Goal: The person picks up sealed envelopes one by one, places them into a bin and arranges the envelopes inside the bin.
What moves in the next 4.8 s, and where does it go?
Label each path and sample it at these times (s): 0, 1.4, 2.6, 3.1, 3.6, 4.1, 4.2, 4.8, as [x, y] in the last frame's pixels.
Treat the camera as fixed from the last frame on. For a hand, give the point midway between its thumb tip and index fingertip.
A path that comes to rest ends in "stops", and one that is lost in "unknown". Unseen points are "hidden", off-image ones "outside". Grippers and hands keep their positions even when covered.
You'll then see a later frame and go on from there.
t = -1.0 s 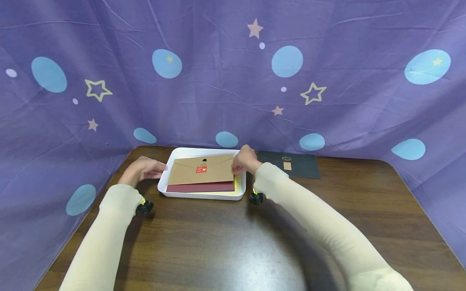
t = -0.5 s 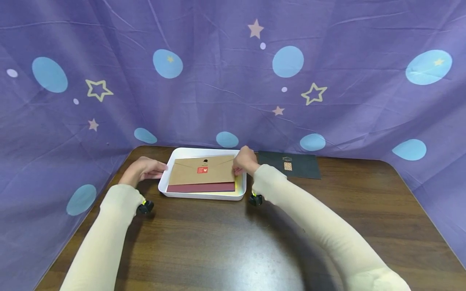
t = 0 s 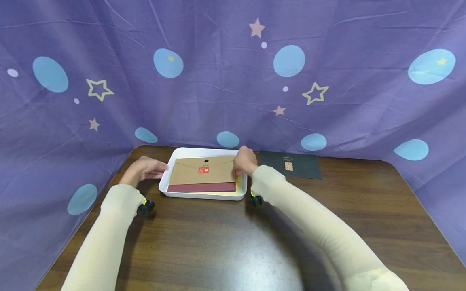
right hand: [231, 167] [236, 159] [291, 147] [304, 153] [308, 157] [308, 160] [308, 161] [305, 164]

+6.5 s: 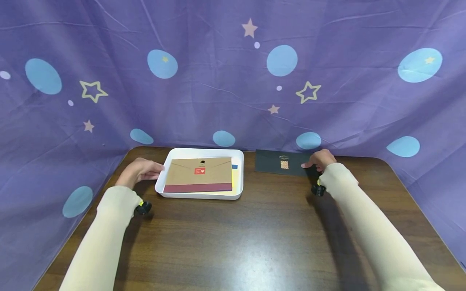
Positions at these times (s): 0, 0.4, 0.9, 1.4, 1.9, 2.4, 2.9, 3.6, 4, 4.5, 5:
right hand: [303, 164] [308, 163] [311, 164] [314, 165] [314, 166] [314, 167] [312, 168] [312, 168] [313, 168] [313, 167] [309, 163]

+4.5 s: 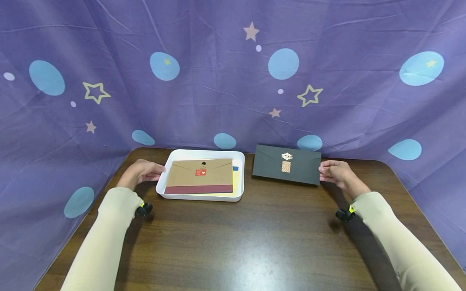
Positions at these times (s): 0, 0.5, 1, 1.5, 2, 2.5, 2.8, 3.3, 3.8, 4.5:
dark green envelope with gold emblem: [287, 164] [284, 161] [275, 164] [271, 165] [265, 167] [258, 169] [252, 171] [244, 172] [236, 174] [226, 172]
right hand: [313, 169] [310, 165] [304, 164] [300, 164] [293, 164] [285, 162] [278, 163] [270, 165] [262, 166] [251, 166]

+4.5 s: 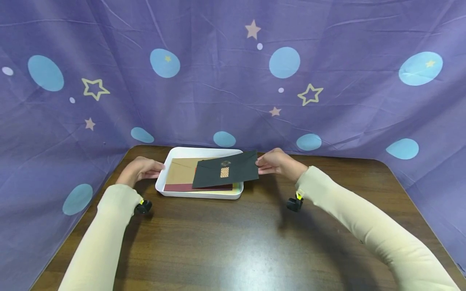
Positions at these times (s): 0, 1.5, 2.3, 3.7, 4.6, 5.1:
dark green envelope with gold emblem: [226, 170] [208, 172] [200, 174] stops
right hand: [251, 164] [231, 168] [226, 171] stops

